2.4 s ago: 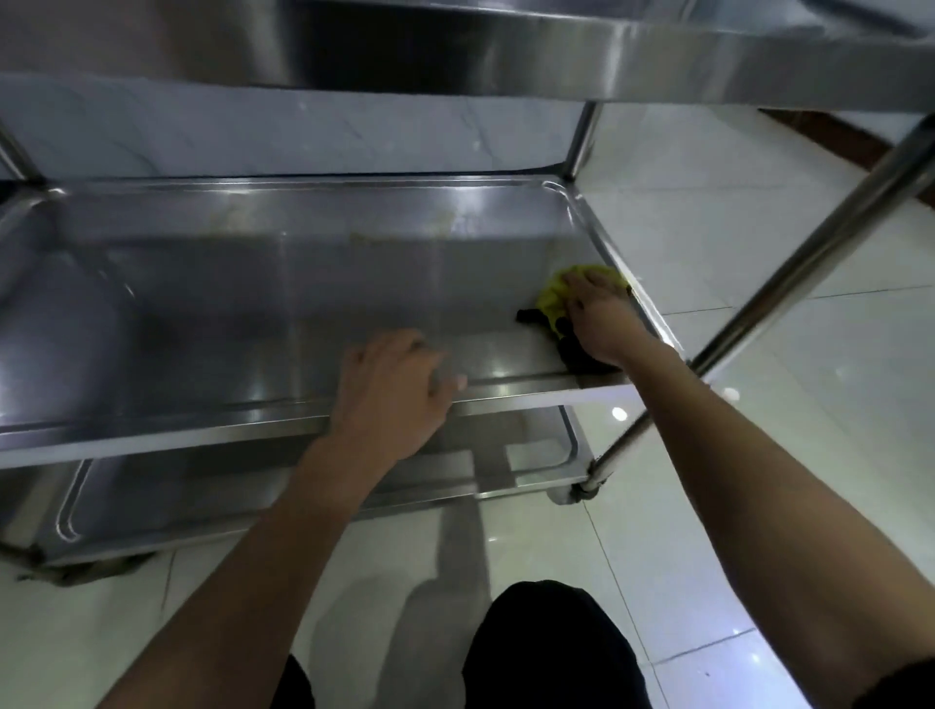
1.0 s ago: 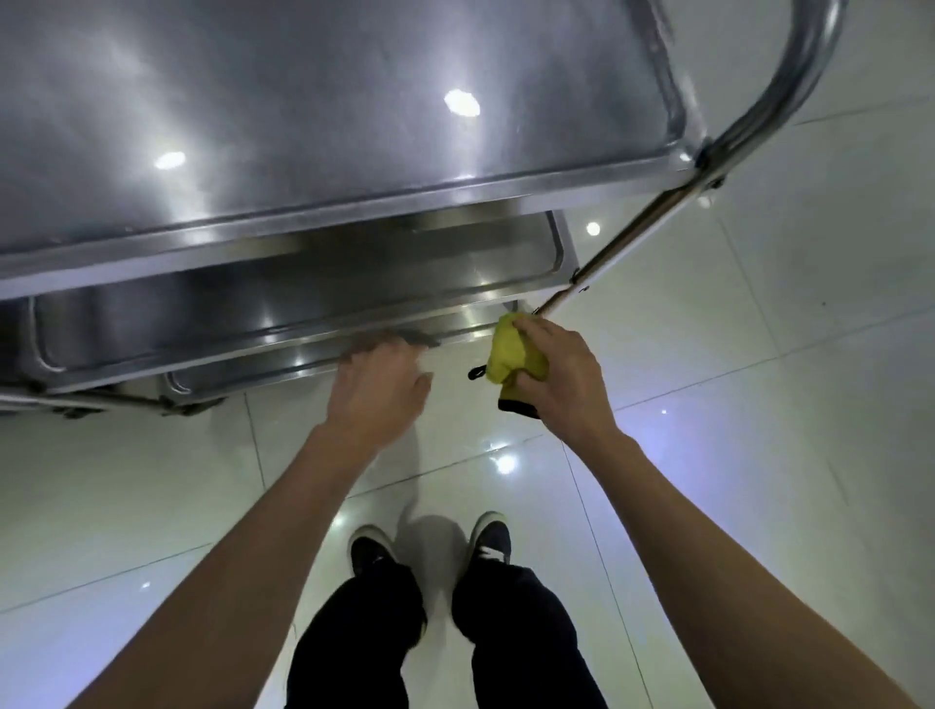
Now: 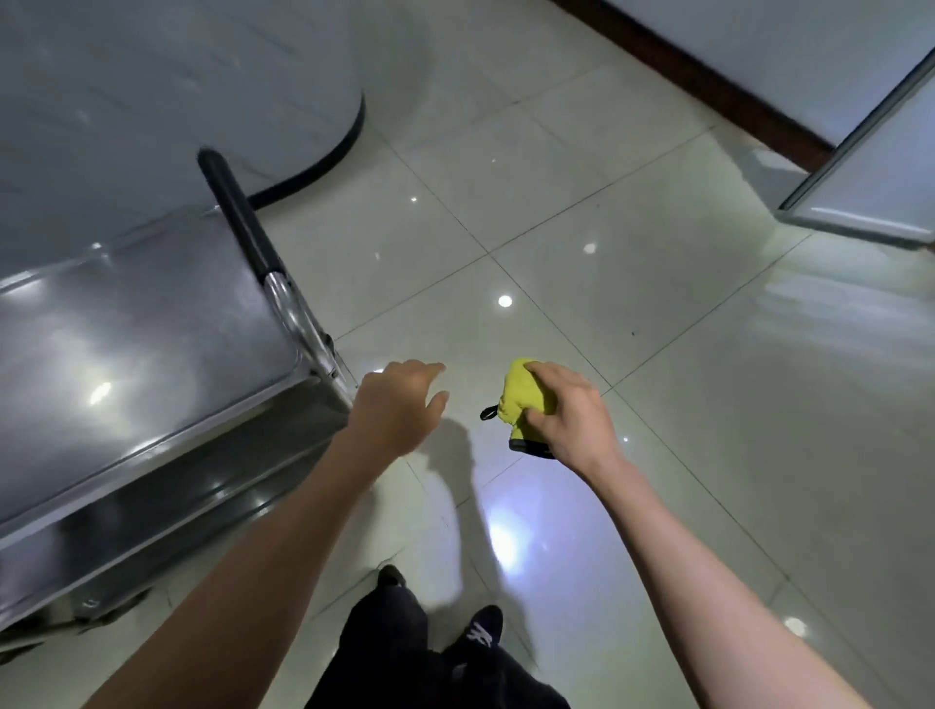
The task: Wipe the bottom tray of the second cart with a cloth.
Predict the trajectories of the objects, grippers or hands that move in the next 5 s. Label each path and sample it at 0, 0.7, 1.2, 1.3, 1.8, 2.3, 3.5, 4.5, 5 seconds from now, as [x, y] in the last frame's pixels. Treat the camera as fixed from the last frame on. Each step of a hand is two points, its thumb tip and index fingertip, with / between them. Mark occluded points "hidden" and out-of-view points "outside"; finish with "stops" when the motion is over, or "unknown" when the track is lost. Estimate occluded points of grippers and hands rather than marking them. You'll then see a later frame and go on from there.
yellow cloth with black trim: [524, 403] [522, 193] [484, 79] [464, 68] [334, 22] outside outside [54, 194] [94, 253]
left hand: [439, 395]/[434, 369] [454, 186]/[448, 177] [426, 90]/[415, 90] [409, 81]/[397, 80] [290, 46]/[277, 49] [199, 31]/[185, 38] [43, 142]/[41, 168] [134, 175]/[150, 193] [153, 222]/[165, 236]
right hand: [532, 414]/[528, 368] [529, 199]/[520, 165] [495, 83]/[472, 56] [476, 72]/[452, 47] [343, 22]/[318, 9] outside outside [48, 194]/[50, 209] [91, 253]/[91, 266]

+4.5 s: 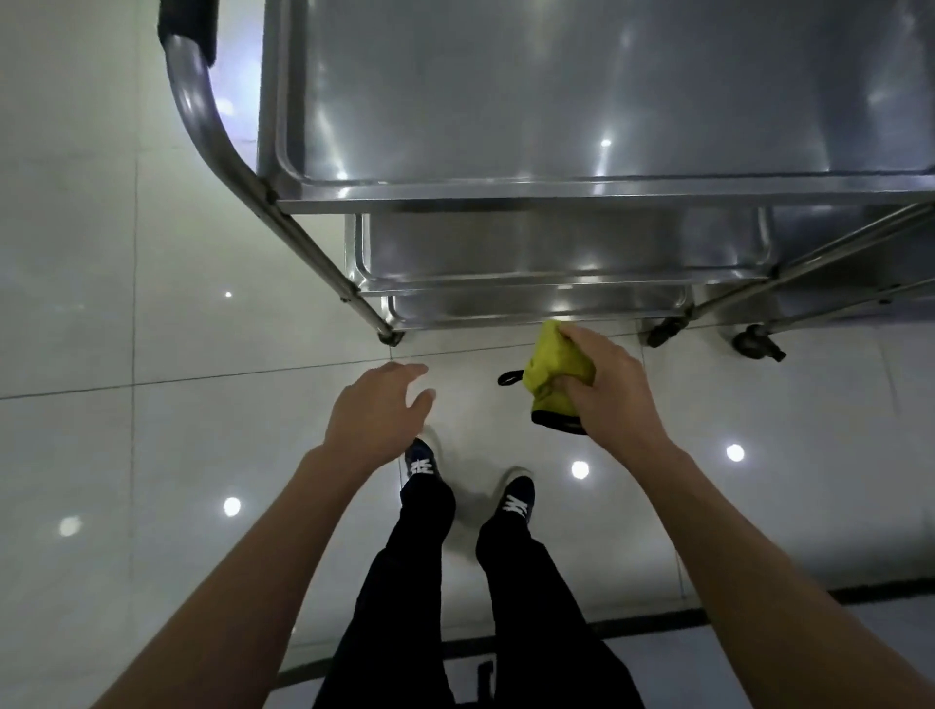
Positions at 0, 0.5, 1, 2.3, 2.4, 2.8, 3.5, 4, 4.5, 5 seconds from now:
yellow cloth with black trim: [557, 376] [547, 336] [500, 262] [430, 254] [420, 257] [361, 259] [504, 254] [594, 246] [545, 241] [417, 228]
left hand: [429, 389]/[424, 366] [450, 350]/[446, 328] [424, 294]/[424, 271] [384, 306]/[377, 299] [380, 308]/[376, 299] [372, 316]/[372, 302] [471, 289]/[468, 281] [491, 283]/[487, 276] [447, 274]/[442, 264] [405, 291]/[401, 286]
right hand: [565, 377]/[561, 329] [551, 340]/[549, 296] [506, 269]/[503, 231] [426, 263]/[417, 243] [414, 265]/[405, 245] [357, 269]/[341, 251] [499, 260]/[496, 237] [585, 250]/[592, 230] [533, 247]/[539, 223] [409, 234]/[403, 211]

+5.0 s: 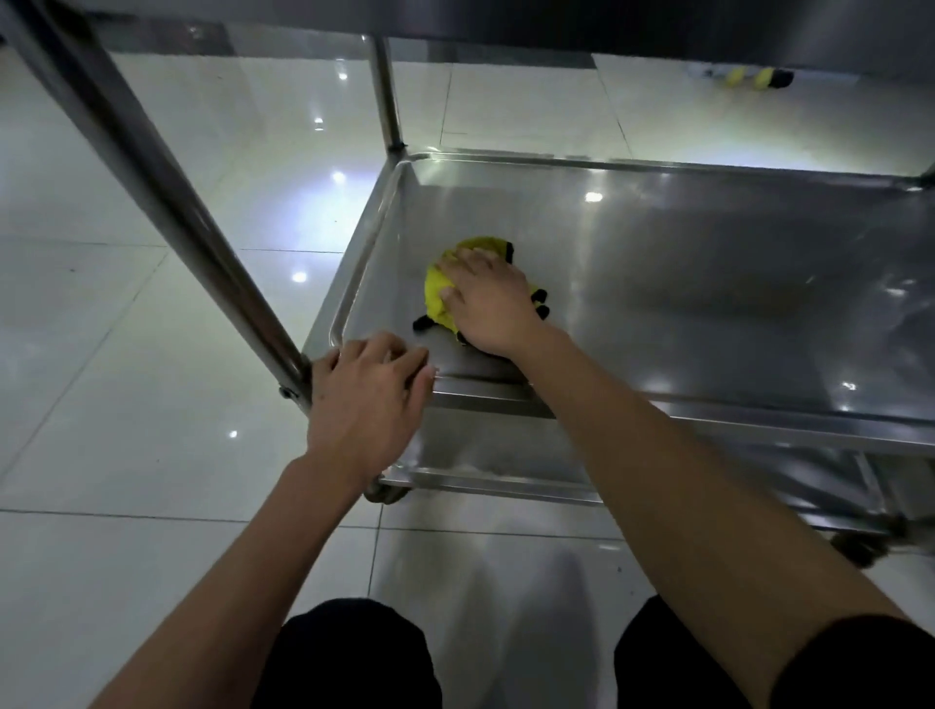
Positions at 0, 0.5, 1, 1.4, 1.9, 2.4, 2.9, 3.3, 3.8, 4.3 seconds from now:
yellow cloth with black trim: [463, 284] [414, 277] [688, 299] [770, 314] [577, 274] [379, 259] [563, 256] [712, 293] [722, 349] [707, 344]
left hand: [423, 366]/[417, 364] [421, 375]/[417, 363] [578, 346]/[572, 342] [620, 355]/[612, 351] [442, 336]/[431, 338] [413, 355]/[407, 347] [426, 356]/[427, 353] [670, 404]/[646, 375] [664, 402]/[641, 372] [650, 401]/[630, 370]
right hand: [449, 286]/[445, 257] [403, 281]/[393, 253] [685, 299]/[682, 274] [765, 306]/[764, 279] [569, 273]/[565, 245] [367, 260]/[356, 235] [556, 252]/[553, 227] [711, 299]/[703, 267] [712, 355]/[706, 320] [703, 347]/[700, 313]

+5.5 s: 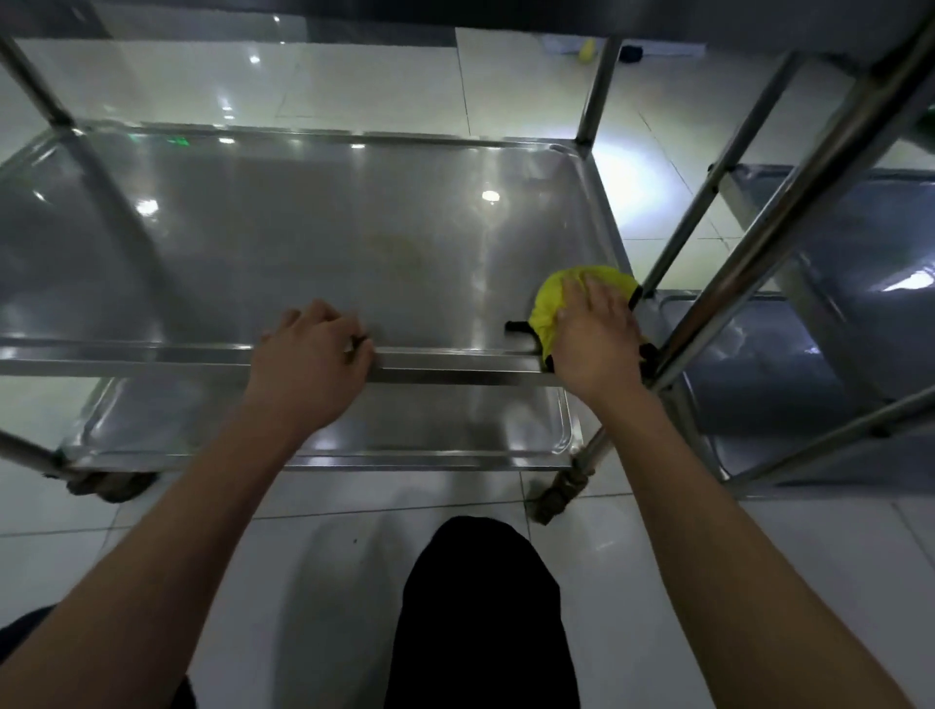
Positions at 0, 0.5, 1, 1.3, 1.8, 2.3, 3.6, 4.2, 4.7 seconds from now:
yellow cloth with black trim: [579, 307] [525, 302] [289, 264] [255, 264] [498, 285] [598, 292] [299, 239] [569, 241] [586, 302]
left hand: [366, 343]/[356, 340] [310, 326]/[296, 309] [242, 333]/[213, 326] [231, 339]/[211, 324] [379, 337]/[387, 316] [427, 335]/[427, 328] [238, 325]/[240, 318] [472, 359]/[446, 337] [475, 361]/[448, 337]
right hand: [561, 323]/[570, 278] [512, 304]/[516, 272] [274, 273]/[271, 233] [248, 276]/[239, 232] [488, 285]/[493, 256] [584, 290]/[589, 267] [286, 238]/[286, 210] [561, 238]/[566, 221] [575, 303]/[579, 276]

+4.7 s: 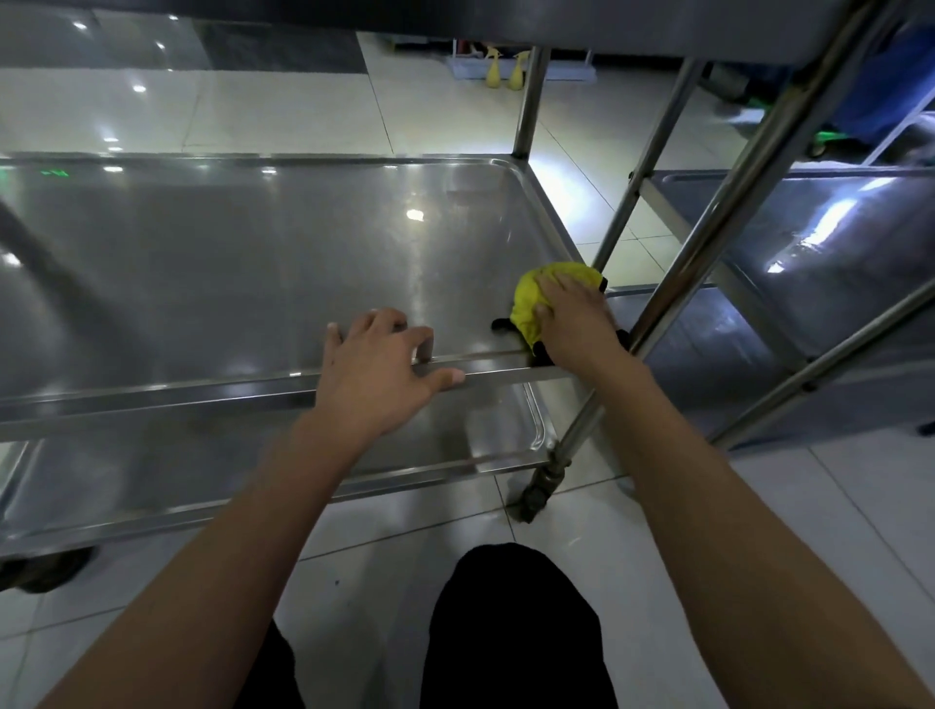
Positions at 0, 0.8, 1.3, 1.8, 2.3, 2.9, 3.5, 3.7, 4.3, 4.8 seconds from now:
yellow cloth with black trim: [552, 303] [368, 344] [246, 366] [251, 391] [229, 525] [268, 487] [276, 479] [312, 469] [262, 477] [132, 491]
left hand: [464, 370]/[427, 352] [264, 408]/[251, 361] [190, 413]/[163, 372] [108, 484]/[116, 452] [113, 569]/[122, 535] [86, 579]/[108, 532] [80, 568]/[83, 540] [96, 577]/[95, 540] [69, 580]/[79, 544] [50, 601]/[49, 557]
right hand: [543, 304]/[541, 280] [348, 352]/[347, 316] [221, 386]/[221, 334] [238, 422]/[229, 371] [224, 540]/[215, 495] [268, 505]/[263, 472] [282, 493]/[277, 464] [318, 482]/[312, 453] [261, 492]/[254, 464] [131, 508]/[111, 481]

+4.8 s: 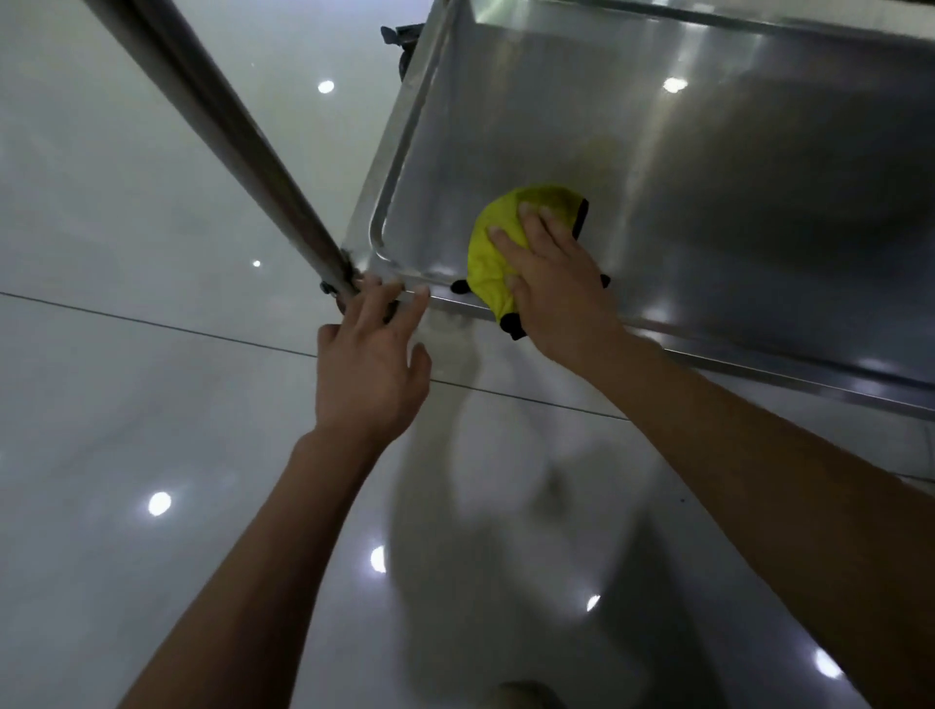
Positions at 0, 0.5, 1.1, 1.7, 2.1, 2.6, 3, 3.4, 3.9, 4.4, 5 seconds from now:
yellow cloth with black trim: [520, 247] [430, 224] [723, 281] [839, 302] [672, 224] [438, 172] [440, 166] [616, 180] [825, 218] [765, 193] [449, 129]
left hand: [417, 351]/[420, 295] [393, 353]/[403, 294] [614, 333]/[607, 312] [605, 325]/[606, 298] [500, 283]/[469, 259] [466, 298]/[455, 263] [469, 295]/[456, 262] [538, 294]/[541, 268] [672, 297]/[657, 271] [569, 276]/[557, 237] [513, 279]/[483, 229]
right hand: [516, 271]/[497, 223] [442, 261]/[405, 208] [718, 314]/[708, 261] [827, 322]/[822, 272] [658, 261]/[656, 195] [441, 215]/[409, 147] [443, 195]/[416, 139] [607, 199]/[597, 152] [817, 229]/[820, 184] [749, 207]/[747, 164] [444, 148]/[422, 108]

